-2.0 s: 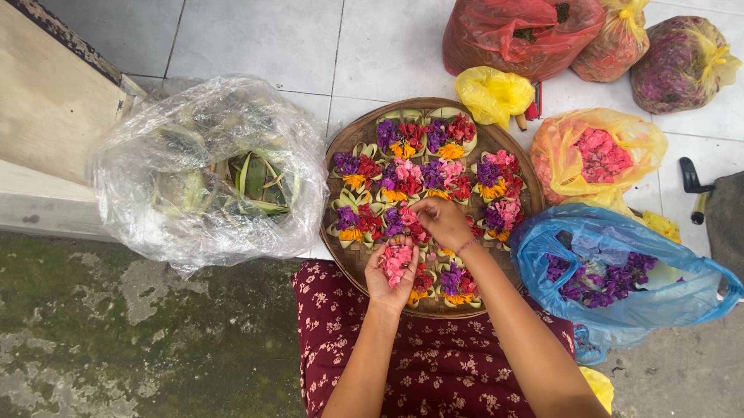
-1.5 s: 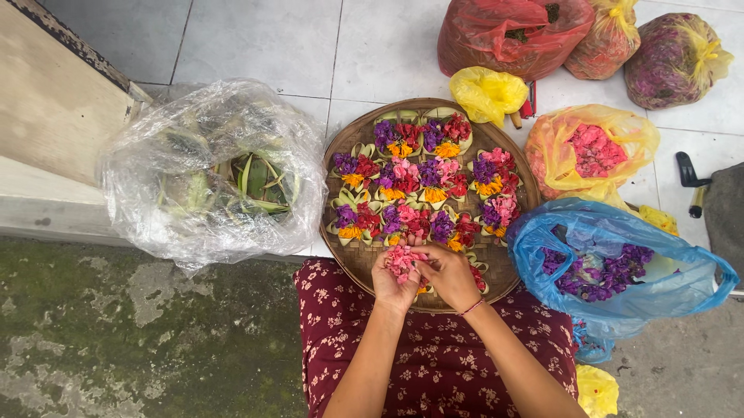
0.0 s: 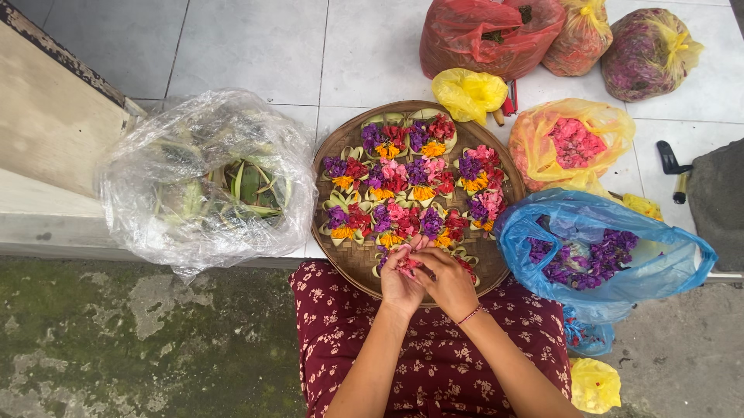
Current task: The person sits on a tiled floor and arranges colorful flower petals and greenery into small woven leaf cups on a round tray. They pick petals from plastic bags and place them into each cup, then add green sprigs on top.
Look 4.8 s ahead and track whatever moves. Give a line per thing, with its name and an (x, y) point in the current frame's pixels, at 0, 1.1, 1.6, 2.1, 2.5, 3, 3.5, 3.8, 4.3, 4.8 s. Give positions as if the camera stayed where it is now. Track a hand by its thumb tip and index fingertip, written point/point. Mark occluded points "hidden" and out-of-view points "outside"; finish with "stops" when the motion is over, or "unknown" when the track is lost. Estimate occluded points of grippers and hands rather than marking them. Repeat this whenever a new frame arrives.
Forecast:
handful of pink petals: (408, 264) (406, 260) (418, 261) (421, 268) (408, 268) (411, 271) (419, 266) (404, 253) (346, 201) (351, 199)
left hand: (405, 249)/(417, 238) (400, 255)/(415, 237) (407, 242)/(422, 240) (412, 246)/(433, 234) (399, 251)/(417, 238) (404, 253)/(420, 243) (404, 245)/(437, 241) (381, 241)/(417, 233) (320, 245)/(349, 229) (318, 206)/(340, 196)
right hand: (415, 274)/(412, 256) (448, 220)/(442, 212) (424, 280)/(424, 242) (436, 270)/(432, 256) (467, 260)/(465, 247) (468, 260)/(452, 249) (429, 286)/(423, 255) (415, 259)/(411, 249) (353, 204)/(347, 196) (375, 191)/(360, 184)

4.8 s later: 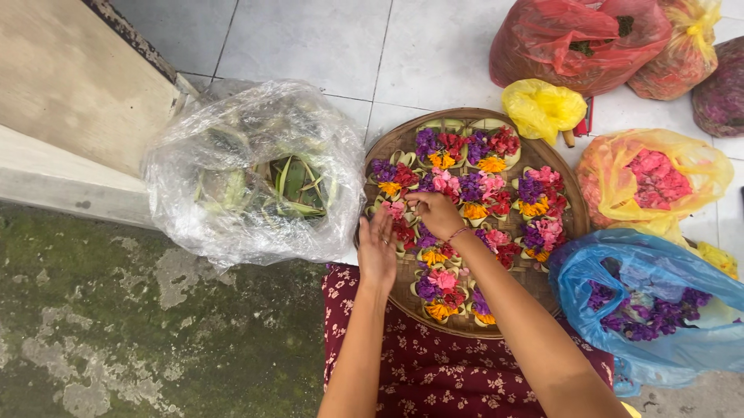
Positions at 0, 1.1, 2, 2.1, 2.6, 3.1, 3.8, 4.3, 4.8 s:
handful of pink petals: hidden (659, 180) (463, 213) (454, 211) (394, 211) (391, 209) (406, 211) (406, 204) (407, 204)
left hand: (361, 218)/(383, 206) (520, 229)/(522, 229) (471, 205)/(468, 198) (442, 204)/(444, 198) (381, 208)/(387, 203) (376, 206)/(385, 200) (393, 200)/(401, 194) (402, 200)/(405, 194) (410, 200)/(416, 194)
right hand: (420, 205)/(404, 195) (656, 177)/(661, 166) (475, 224)/(472, 213) (458, 221)/(456, 210) (422, 161)/(420, 153) (404, 160)/(398, 154) (415, 220)/(408, 197) (441, 197)/(436, 188) (451, 129)/(439, 120)

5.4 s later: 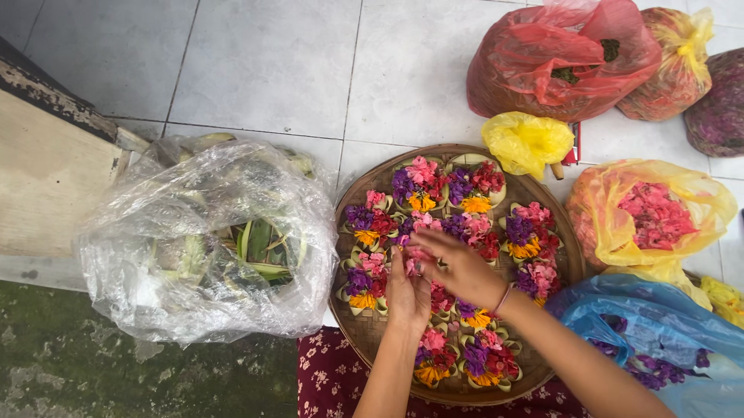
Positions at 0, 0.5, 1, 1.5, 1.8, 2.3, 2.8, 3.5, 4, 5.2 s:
blue plastic bag of purple petals: (657, 343) (657, 343) (657, 343) (657, 343) (657, 343) (646, 365) (665, 378) outside outside outside
red plastic bag of shredded greens: (561, 62) (561, 62) (561, 62) (561, 62) (561, 62) (561, 62) (561, 62) (561, 62) (561, 62) outside
handful of pink petals: (413, 260) (477, 178) (464, 171) (467, 177) stops
left hand: (397, 250)/(418, 241) (409, 240)/(437, 226) (409, 251)/(438, 238) (372, 296)/(407, 281) (347, 333)/(375, 310) (441, 384)/(443, 359) outside/(564, 402) outside/(636, 413) (516, 353)/(523, 342) (475, 326)/(474, 305)
right hand: (425, 262)/(414, 236) (478, 187)/(475, 175) (474, 176)/(474, 165) (523, 215)/(515, 202) (525, 354)/(514, 337) (560, 400)/(554, 382) outside outside outside outside

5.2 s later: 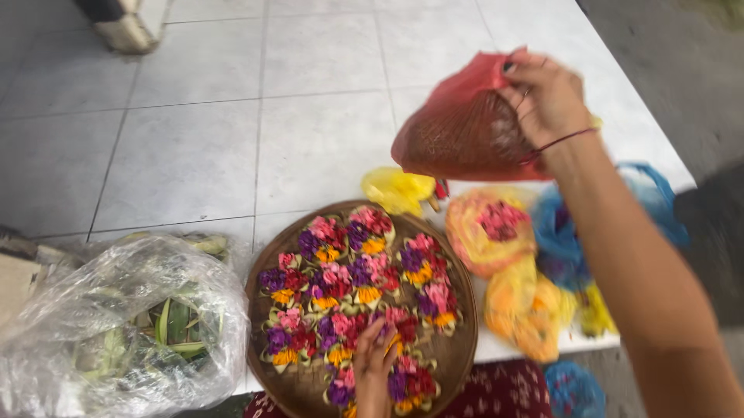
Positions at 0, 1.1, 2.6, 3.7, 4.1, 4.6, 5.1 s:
red plastic bag of shredded greens: (471, 125) (538, 332) (528, 319) (536, 320) (542, 299) stops
bunch of shredded greens: hidden hidden (550, 315) (551, 315) (568, 328) (462, 349) (381, 352)
left hand: (380, 338)/(382, 322) (517, 360)/(508, 328) (508, 340)/(541, 293) (527, 363)/(528, 325) (568, 358)/(516, 308) (482, 364)/(458, 330) (386, 354)/(381, 340)
right hand: (517, 69)/(516, 57) (558, 352)/(549, 338) (575, 313)/(572, 303) (570, 338)/(581, 300) (592, 356)/(587, 313) (488, 392)/(496, 343) (409, 385)/(410, 364)

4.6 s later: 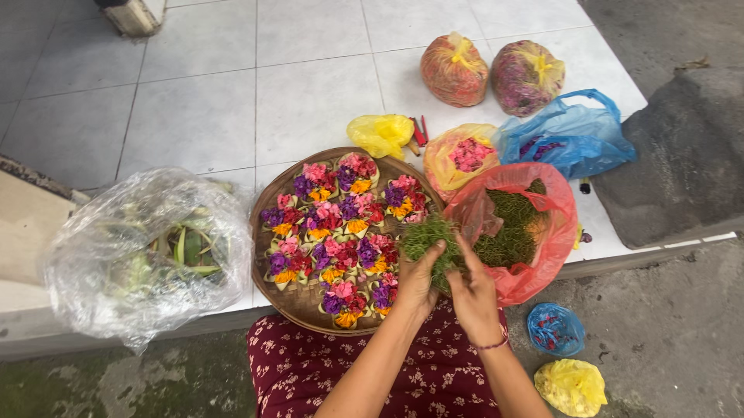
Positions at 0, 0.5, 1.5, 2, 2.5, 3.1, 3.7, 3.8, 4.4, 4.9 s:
bunch of shredded greens: (430, 244) (365, 255) (308, 242) (318, 225) (337, 222) (345, 217) (334, 237) (334, 236) (331, 239) (326, 246)
left hand: (443, 245)/(427, 228) (368, 250)/(365, 245) (303, 234)/(310, 232) (308, 212)/(323, 217) (322, 208)/(335, 216) (315, 213)/(330, 214) (312, 224)/(326, 231) (312, 224)/(325, 230) (311, 226)/(326, 230) (313, 240)/(314, 237)
right hand: (450, 273)/(458, 236) (388, 276)/(389, 263) (323, 168)/(318, 159) (323, 170)/(314, 157) (342, 220)/(336, 208) (367, 206)/(366, 197) (359, 165)/(357, 156) (360, 167)/(356, 158) (331, 254)/(323, 222) (340, 252)/(336, 242)

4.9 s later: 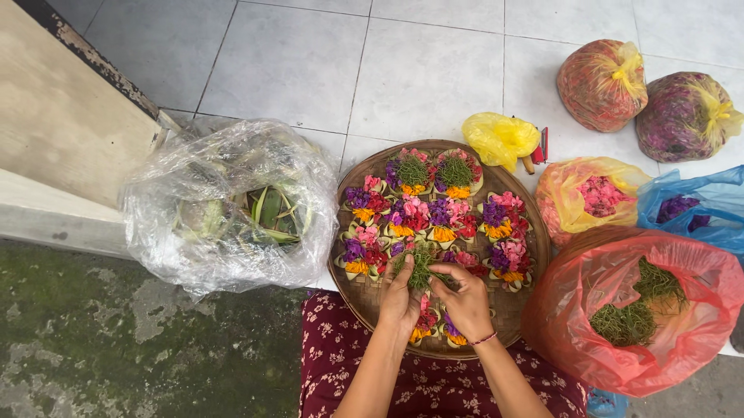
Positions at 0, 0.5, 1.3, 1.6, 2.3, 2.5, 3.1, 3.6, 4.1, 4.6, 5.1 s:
bunch of shredded greens: (417, 267) (370, 267) (378, 258) (376, 256) (399, 284) (389, 281) (383, 306) (398, 299) (528, 335) (549, 367) (547, 370)
left hand: (408, 258)/(407, 252) (358, 262)/(363, 256) (369, 252)/(374, 247) (363, 248)/(372, 243) (383, 271)/(389, 263) (369, 276)/(373, 266) (372, 294)/(377, 285) (389, 284)/(395, 277) (514, 310)/(533, 313) (534, 337)/(555, 344) (534, 342)/(555, 349)
right hand: (434, 281)/(431, 268) (407, 218)/(407, 204) (380, 197)/(376, 178) (378, 207)/(372, 188) (407, 292)/(397, 278) (407, 282)/(401, 269) (365, 250)/(368, 238) (468, 254)/(456, 237) (607, 321)/(652, 281) (649, 319)/(649, 306) (697, 332)/(688, 316)

